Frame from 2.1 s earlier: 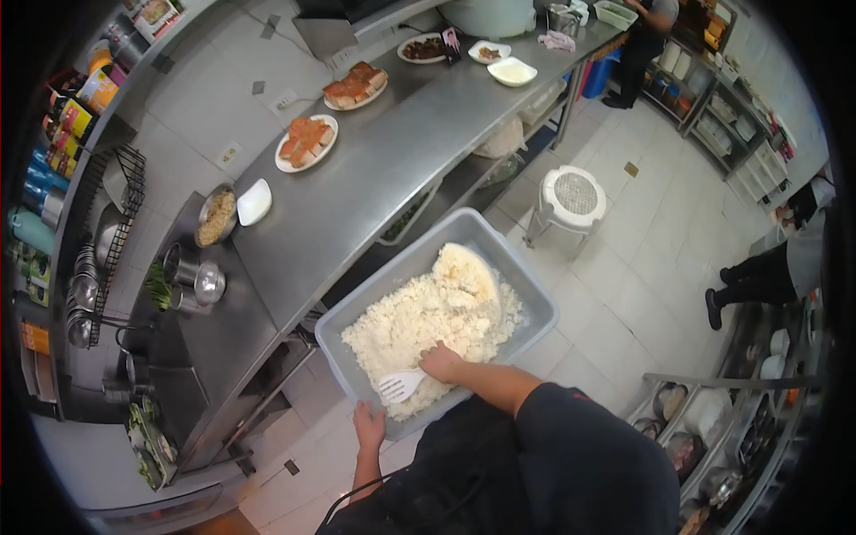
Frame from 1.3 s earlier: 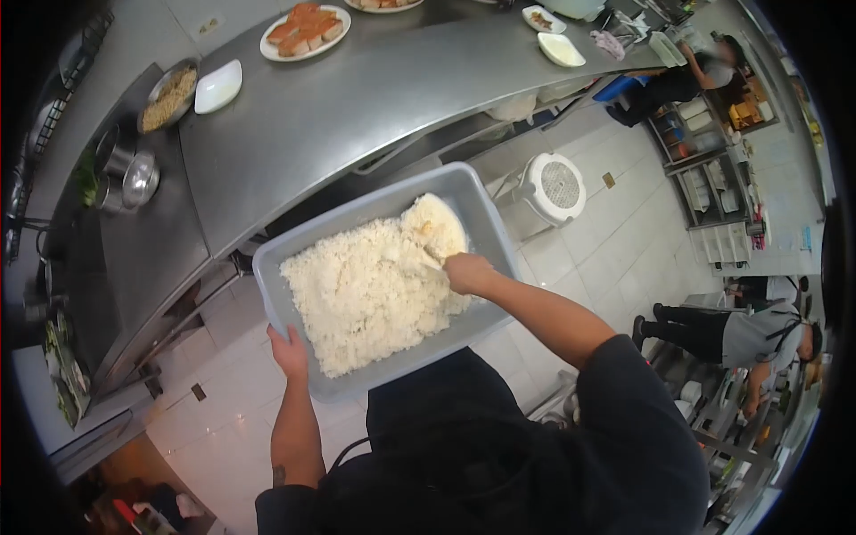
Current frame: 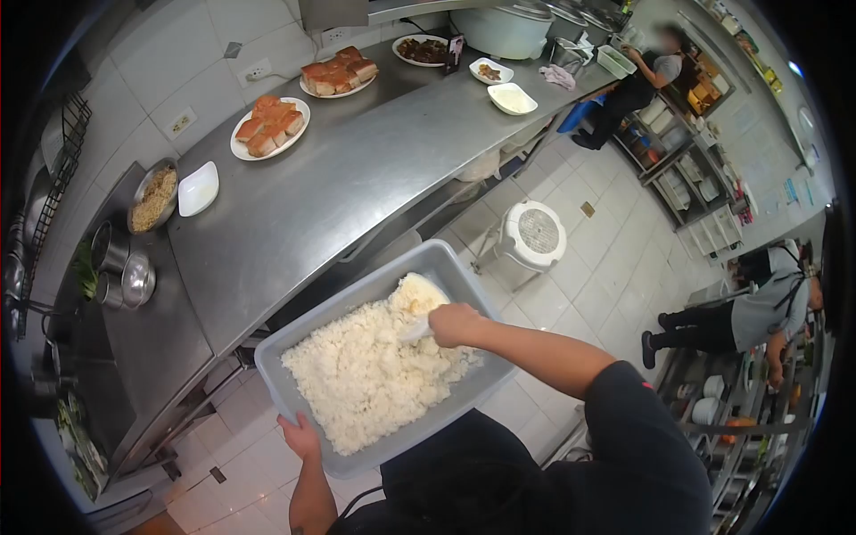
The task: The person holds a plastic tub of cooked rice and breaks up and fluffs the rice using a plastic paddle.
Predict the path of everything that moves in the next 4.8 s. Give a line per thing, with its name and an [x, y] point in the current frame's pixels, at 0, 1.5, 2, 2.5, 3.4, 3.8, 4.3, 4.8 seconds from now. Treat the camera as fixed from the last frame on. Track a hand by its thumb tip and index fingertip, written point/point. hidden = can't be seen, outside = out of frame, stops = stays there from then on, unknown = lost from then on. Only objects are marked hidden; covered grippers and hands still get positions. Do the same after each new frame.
gray plastic tub of rice: [385, 358] [384, 355] [385, 356] [385, 356] [388, 360] [365, 378] [360, 398] [376, 365]
white slotted plastic rice paddle: [417, 330] [438, 376] [438, 373] [453, 367] [462, 332] [455, 350] [453, 356] [450, 361]
left hand: [299, 412]/[283, 410] [297, 407]/[283, 406] [298, 411]/[284, 410] [298, 410]/[282, 410] [302, 415]/[290, 417] [299, 420]/[289, 424] [300, 431]/[290, 433] [298, 419]/[290, 425]
right hand: [445, 333]/[447, 329] [459, 378]/[457, 375] [465, 373]/[463, 370] [482, 372]/[477, 370] [490, 334]/[489, 328] [471, 347]/[471, 342] [444, 353]/[446, 349] [470, 380]/[458, 362]

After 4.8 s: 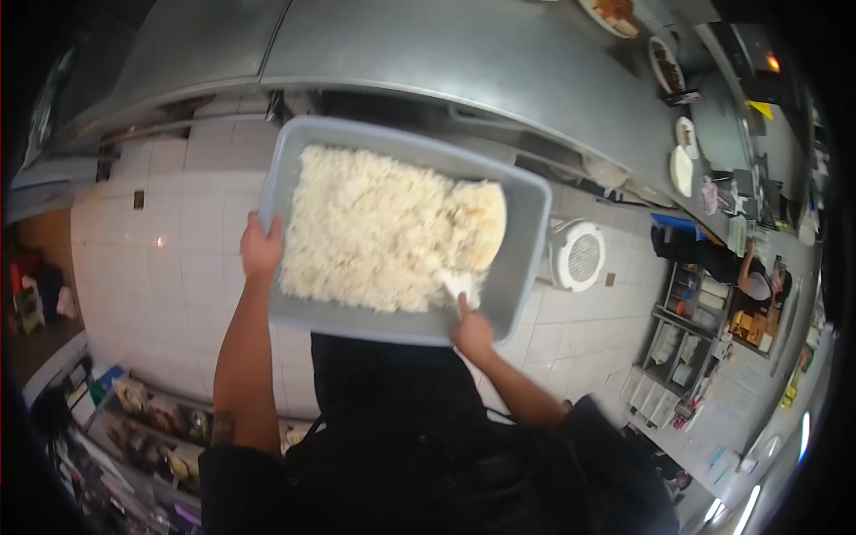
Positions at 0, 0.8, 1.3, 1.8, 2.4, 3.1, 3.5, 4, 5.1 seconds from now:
white slotted plastic rice paddle: [459, 288] [474, 267] [502, 272] [488, 259] [517, 253] [483, 264] [508, 235] [495, 246] [482, 253]
right hand: [459, 320]/[463, 294] [487, 290]/[485, 287] [520, 301]/[520, 283] [506, 276]/[503, 271] [545, 282]/[537, 271] [485, 307]/[490, 281] [535, 250]/[528, 241] [501, 268]/[499, 258] [476, 289]/[480, 271]

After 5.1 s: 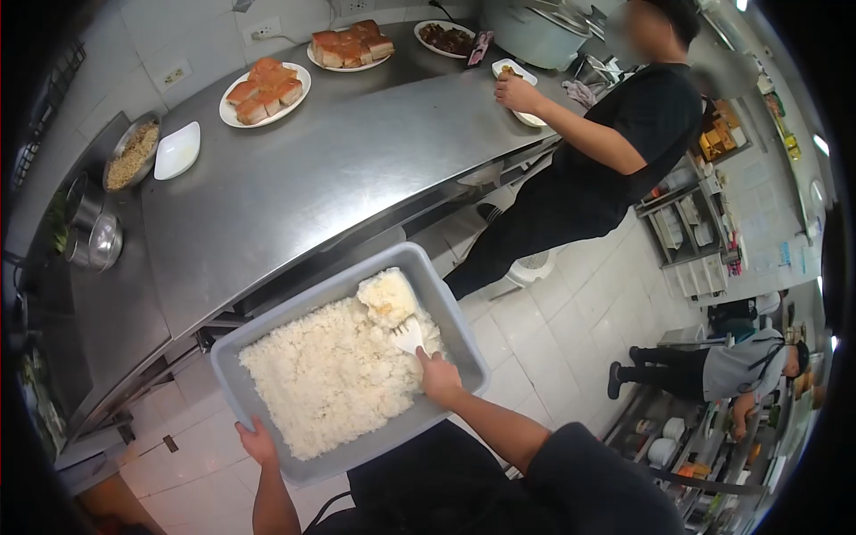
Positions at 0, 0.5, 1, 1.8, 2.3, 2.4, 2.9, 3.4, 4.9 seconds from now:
white slotted plastic rice paddle: [411, 338] [401, 313] [403, 312] [406, 321] [427, 339] [420, 338] [423, 347] [405, 340] [418, 358]
right hand: [427, 369]/[421, 352] [432, 324]/[430, 314] [417, 329]/[416, 327] [424, 342]/[417, 327] [455, 359]/[450, 346] [444, 349]/[444, 341] [447, 379]/[441, 360] [414, 355]/[414, 347] [437, 378]/[435, 370]

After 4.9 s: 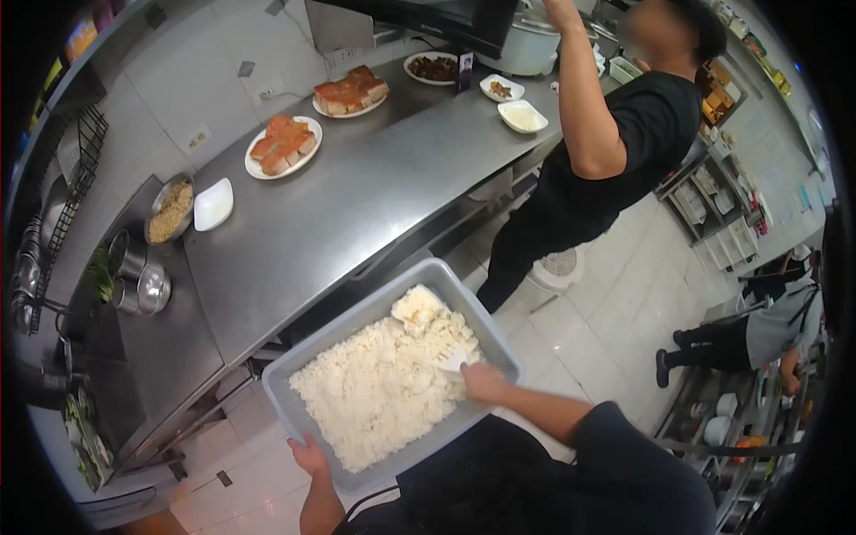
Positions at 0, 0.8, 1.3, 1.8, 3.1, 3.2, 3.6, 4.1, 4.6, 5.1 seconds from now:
white slotted plastic rice paddle: [453, 362] [459, 343] [452, 365] [459, 354] [476, 352] [473, 355] [485, 356] [479, 354] [462, 350] [473, 358]
right hand: [473, 378]/[471, 372] [498, 344]/[483, 337] [475, 371]/[461, 364] [478, 354]/[479, 354] [494, 352]/[493, 350] [490, 357]/[489, 354] [507, 354]/[505, 352] [504, 362]/[502, 361] [476, 358]/[477, 356] [510, 359]/[504, 355]

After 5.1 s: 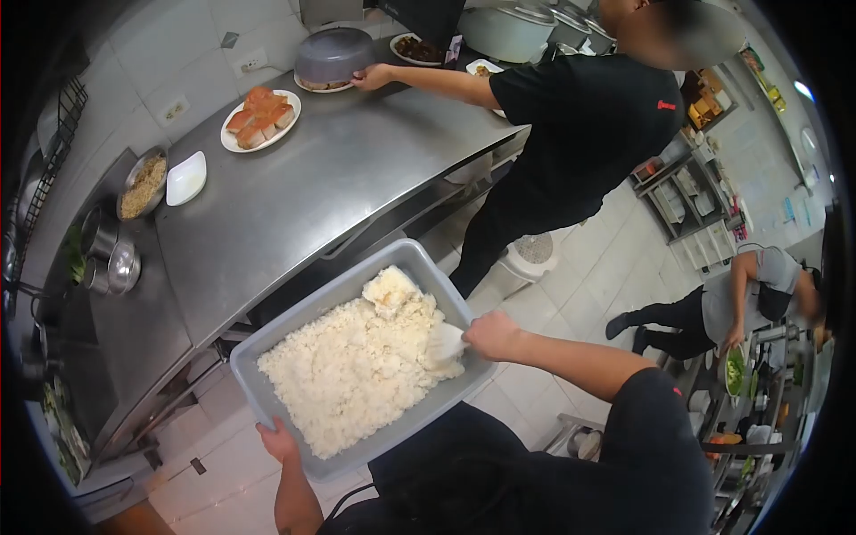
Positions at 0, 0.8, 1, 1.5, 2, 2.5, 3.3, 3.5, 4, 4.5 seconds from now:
white slotted plastic rice paddle: [447, 342] [448, 357] [456, 356] [440, 351] [459, 354] [424, 356] [430, 365] [444, 367] [460, 363] [441, 366]
right hand: [484, 344]/[478, 339] [474, 360]/[472, 357] [476, 354]/[476, 350] [462, 354]/[461, 351] [490, 360]/[480, 347] [436, 362]/[437, 360] [445, 378]/[445, 373] [471, 371]/[473, 369] [485, 362]/[481, 356] [452, 362]/[453, 360]

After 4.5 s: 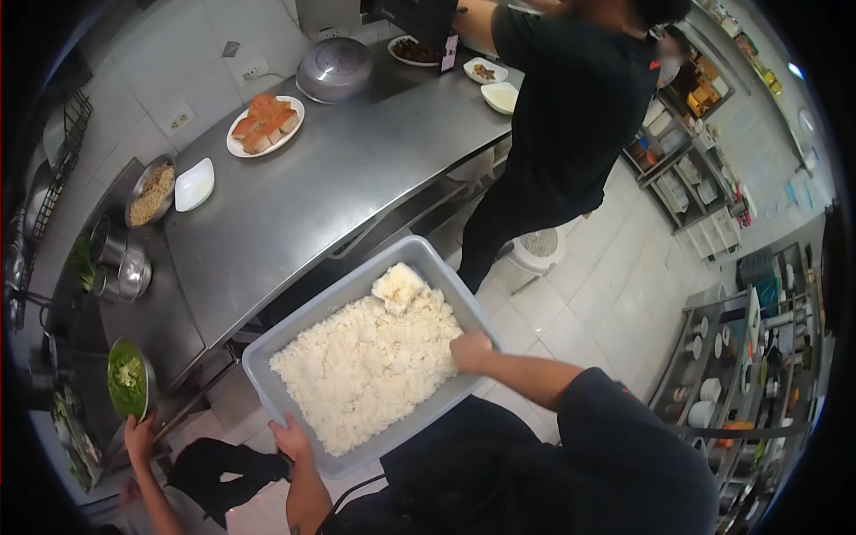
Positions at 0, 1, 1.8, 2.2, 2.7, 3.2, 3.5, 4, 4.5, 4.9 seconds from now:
white slotted plastic rice paddle: [451, 358] [467, 368] [463, 359] [468, 356] [465, 365] [451, 361] [451, 356] [462, 356] [448, 356] [472, 356]
right hand: [462, 354]/[463, 352] [485, 370]/[486, 361] [489, 356]/[488, 351] [489, 357]/[488, 351] [483, 368]/[481, 363] [467, 360]/[467, 355] [478, 362]/[474, 357] [479, 361]/[479, 355] [463, 354]/[462, 349] [496, 363]/[493, 353]

